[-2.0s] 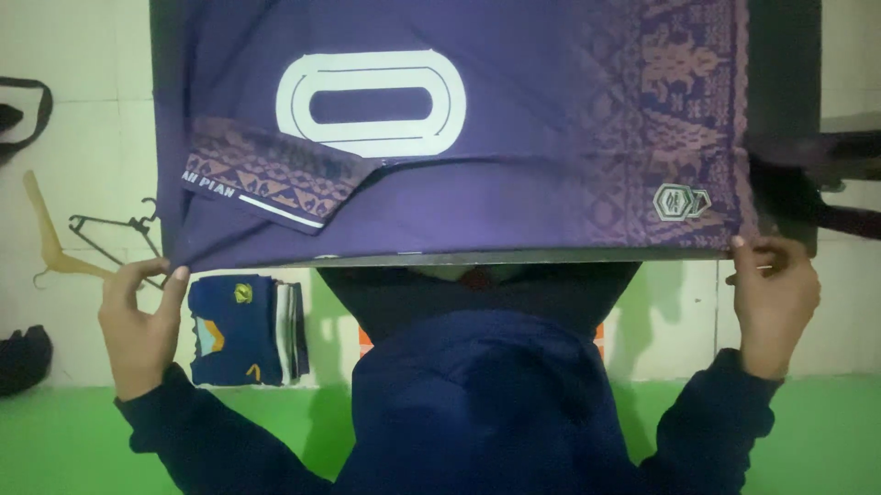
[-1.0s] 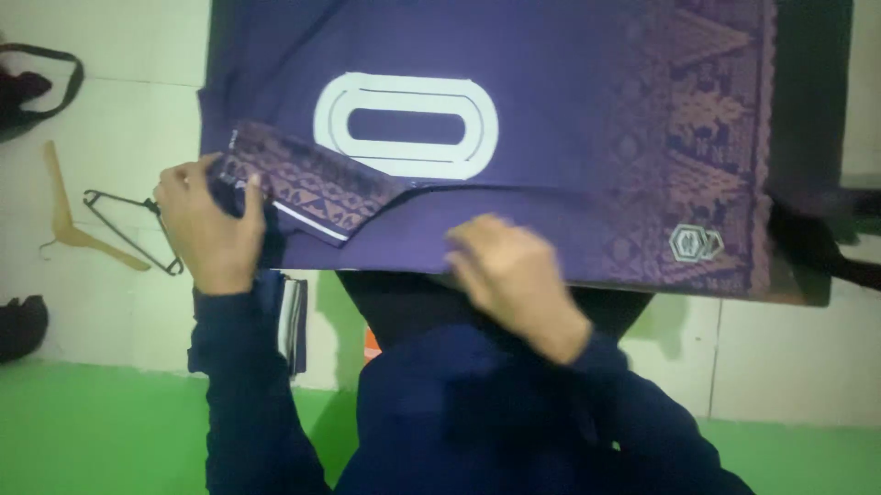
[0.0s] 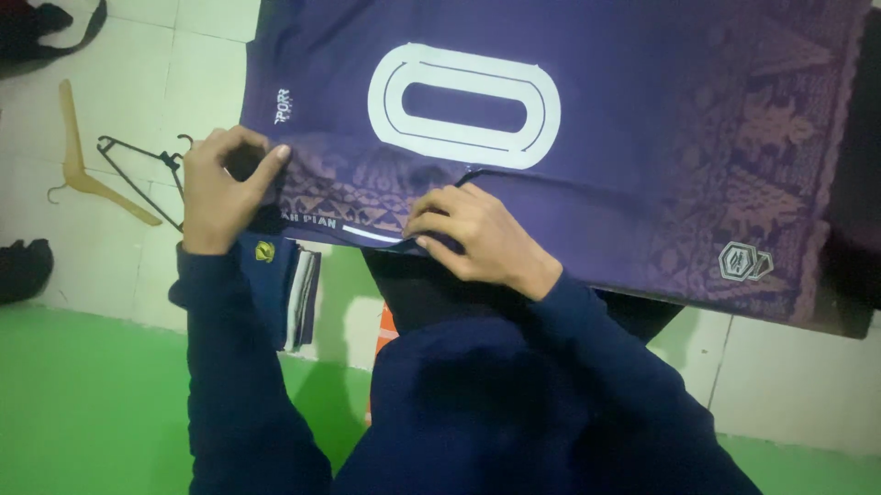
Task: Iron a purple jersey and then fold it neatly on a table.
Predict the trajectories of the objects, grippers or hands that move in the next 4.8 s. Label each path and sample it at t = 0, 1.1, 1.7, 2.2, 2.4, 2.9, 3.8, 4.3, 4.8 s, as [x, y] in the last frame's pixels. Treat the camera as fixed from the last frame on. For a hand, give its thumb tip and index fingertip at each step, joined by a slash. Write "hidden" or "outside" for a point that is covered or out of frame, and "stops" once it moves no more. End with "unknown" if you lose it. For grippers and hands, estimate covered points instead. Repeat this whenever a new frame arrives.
purple patterned jersey: [544, 124] [545, 122] [545, 122] [540, 125] [537, 123] [534, 126] [543, 124] [561, 113] [518, 151]
left hand: [286, 152]/[267, 153] [313, 212]/[279, 160] [284, 149]/[279, 139] [279, 140]/[273, 129] [273, 138]/[272, 128] [271, 135]/[271, 127] [294, 218]/[277, 221] [346, 108]/[331, 99] outside
right hand: [423, 245]/[411, 231] [424, 241]/[423, 228] [439, 167]/[441, 153] [402, 214]/[400, 185] [371, 254]/[362, 230] [365, 257]/[359, 238] [424, 261]/[417, 249] [582, 146]/[585, 116] [793, 36]/[793, 10]

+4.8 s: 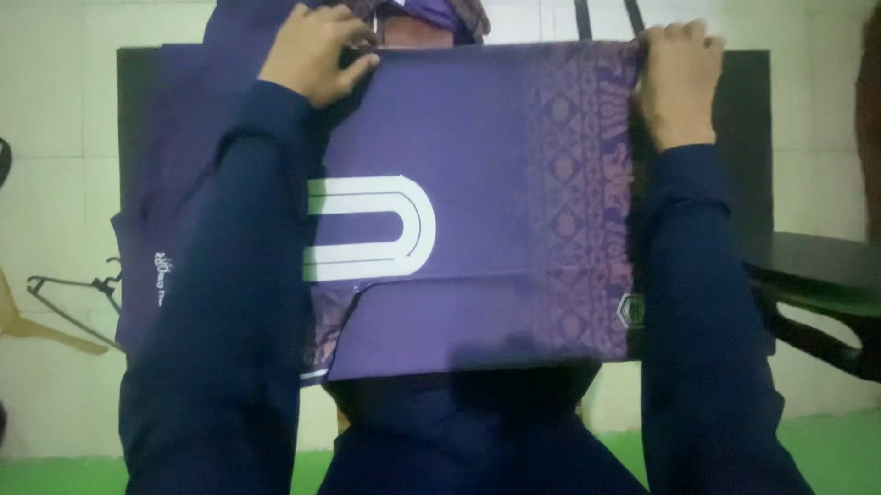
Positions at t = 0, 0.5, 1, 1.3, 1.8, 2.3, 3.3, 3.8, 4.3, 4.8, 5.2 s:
purple patterned jersey: [427, 217] [436, 207] [439, 242] [431, 254] [431, 260] stops
left hand: [371, 60]/[365, 34] [311, 66]/[305, 47] [330, 244]/[326, 230] [342, 279]/[338, 263] [356, 292]/[343, 268] [379, 285]/[375, 268] [383, 292]/[365, 281] [391, 294]/[387, 258] [399, 300]/[398, 238] stops
right hand: [659, 67]/[652, 44] [717, 83]/[716, 68] [717, 189]/[720, 178] [699, 234]/[719, 217] [692, 273]/[704, 249] [711, 254]/[716, 248] [670, 317]/[710, 297] [629, 242]/[676, 199] [615, 196]/[666, 147] [716, 152]/[747, 137] [721, 131]/[746, 111]

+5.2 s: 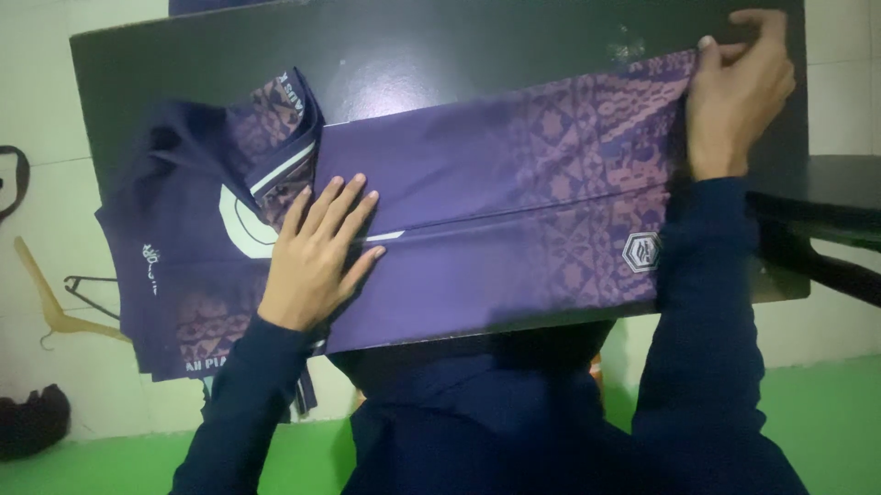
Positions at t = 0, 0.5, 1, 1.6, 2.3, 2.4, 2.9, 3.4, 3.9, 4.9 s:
purple patterned jersey: [420, 217] [417, 216] [418, 215] [421, 219] [432, 199] [426, 199] [414, 215] [436, 205] [437, 202] [409, 195]
left hand: [381, 251]/[374, 194] [374, 246]/[363, 234] [373, 240]/[359, 234] [367, 240]/[351, 225] [81, 160]/[157, 162] [67, 127]/[168, 134] [93, 82]/[176, 114] [155, 127]/[156, 132] [134, 147]/[113, 139] [130, 209]/[144, 200]
right hand: [714, 45]/[740, 17] [659, 152]/[664, 135] [697, 214]/[695, 187] [677, 217]/[709, 181] [286, 67]/[314, 27] [276, 71]/[277, 32] [174, 353]/[140, 349] [224, 357]/[191, 345] [287, 350]/[255, 324] [181, 135]/[181, 122]

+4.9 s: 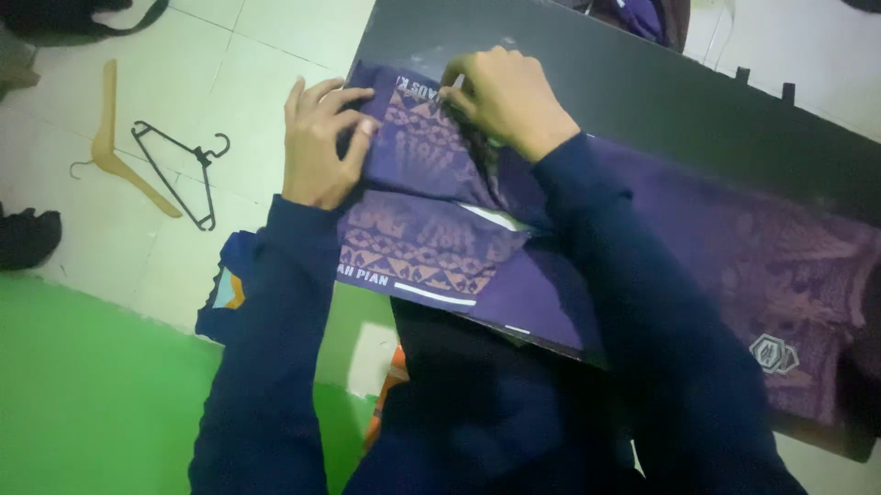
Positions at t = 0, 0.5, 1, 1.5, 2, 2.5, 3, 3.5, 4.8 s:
purple patterned jersey: [592, 237] [593, 239] [596, 236] [604, 241] [607, 242] [607, 242] [607, 242] [616, 242] [615, 252]
left hand: [364, 126]/[376, 125] [383, 139]/[371, 139] [439, 215]/[438, 185] [535, 249]/[530, 207] [536, 255]/[554, 196] [632, 289]/[648, 236] [625, 293]/[644, 235] [633, 303]/[647, 241] [658, 322]/[662, 257]
right hand: [447, 94]/[450, 83] [500, 106]/[501, 79] [496, 253]/[497, 215] [536, 227]/[548, 185] [580, 267]/[588, 244] [851, 315]/outside [770, 312]/[834, 295] [834, 343]/[869, 340] [865, 316]/[867, 314]

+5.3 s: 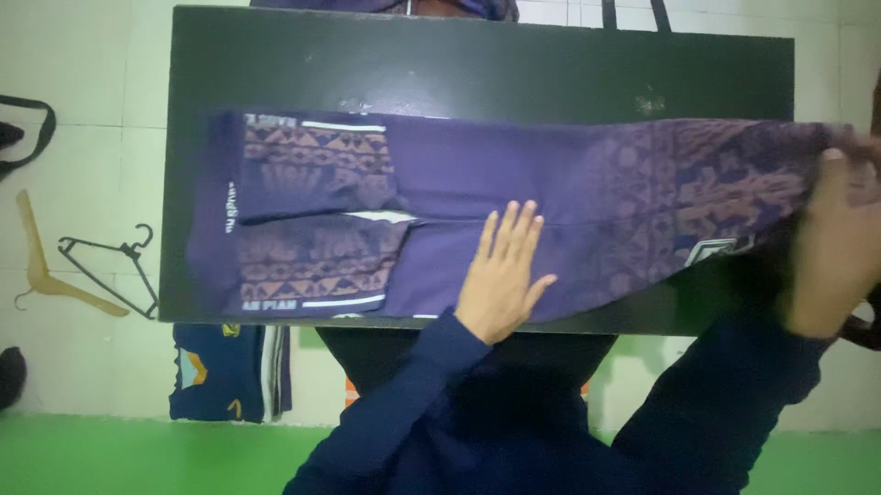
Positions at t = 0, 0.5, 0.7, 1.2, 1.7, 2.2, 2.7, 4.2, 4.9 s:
purple patterned jersey: [502, 220] [405, 218] [391, 220] [361, 208] [390, 198] [396, 202] [396, 208] stops
left hand: [554, 276]/[536, 215] [449, 315]/[457, 295] [417, 359]/[427, 350] [382, 139]/[380, 125] [485, 166]/[477, 102] [469, 112]/[452, 94] [457, 119]/[446, 102] [406, 220]/[426, 201] [414, 321]/[429, 302]
right hand: [825, 165]/[855, 152] [436, 187]/[444, 166] [422, 202]/[420, 166] [438, 202]/[443, 192] [451, 206]/[456, 213] [441, 212]/[438, 177] [427, 229]/[423, 184] [444, 336]/[437, 321] [572, 316]/[579, 312]

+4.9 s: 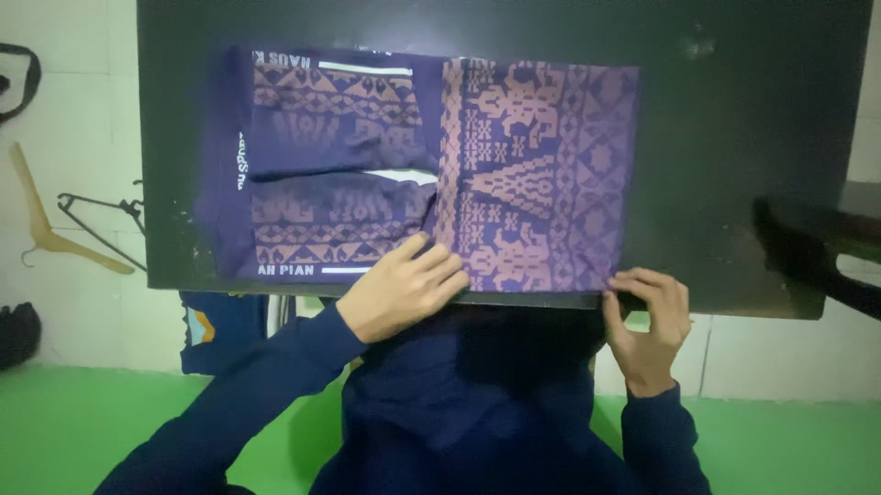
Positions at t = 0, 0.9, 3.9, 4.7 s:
purple patterned jersey: [420, 172] [417, 175] [449, 155] [409, 154]
left hand: [443, 292]/[460, 272] [449, 288]/[453, 273] [390, 8]/outside [260, 180]/[262, 166]
right hand: [609, 288]/[618, 284] [620, 291]/[640, 283] [386, 273]/[392, 251] [438, 299]/[445, 268]

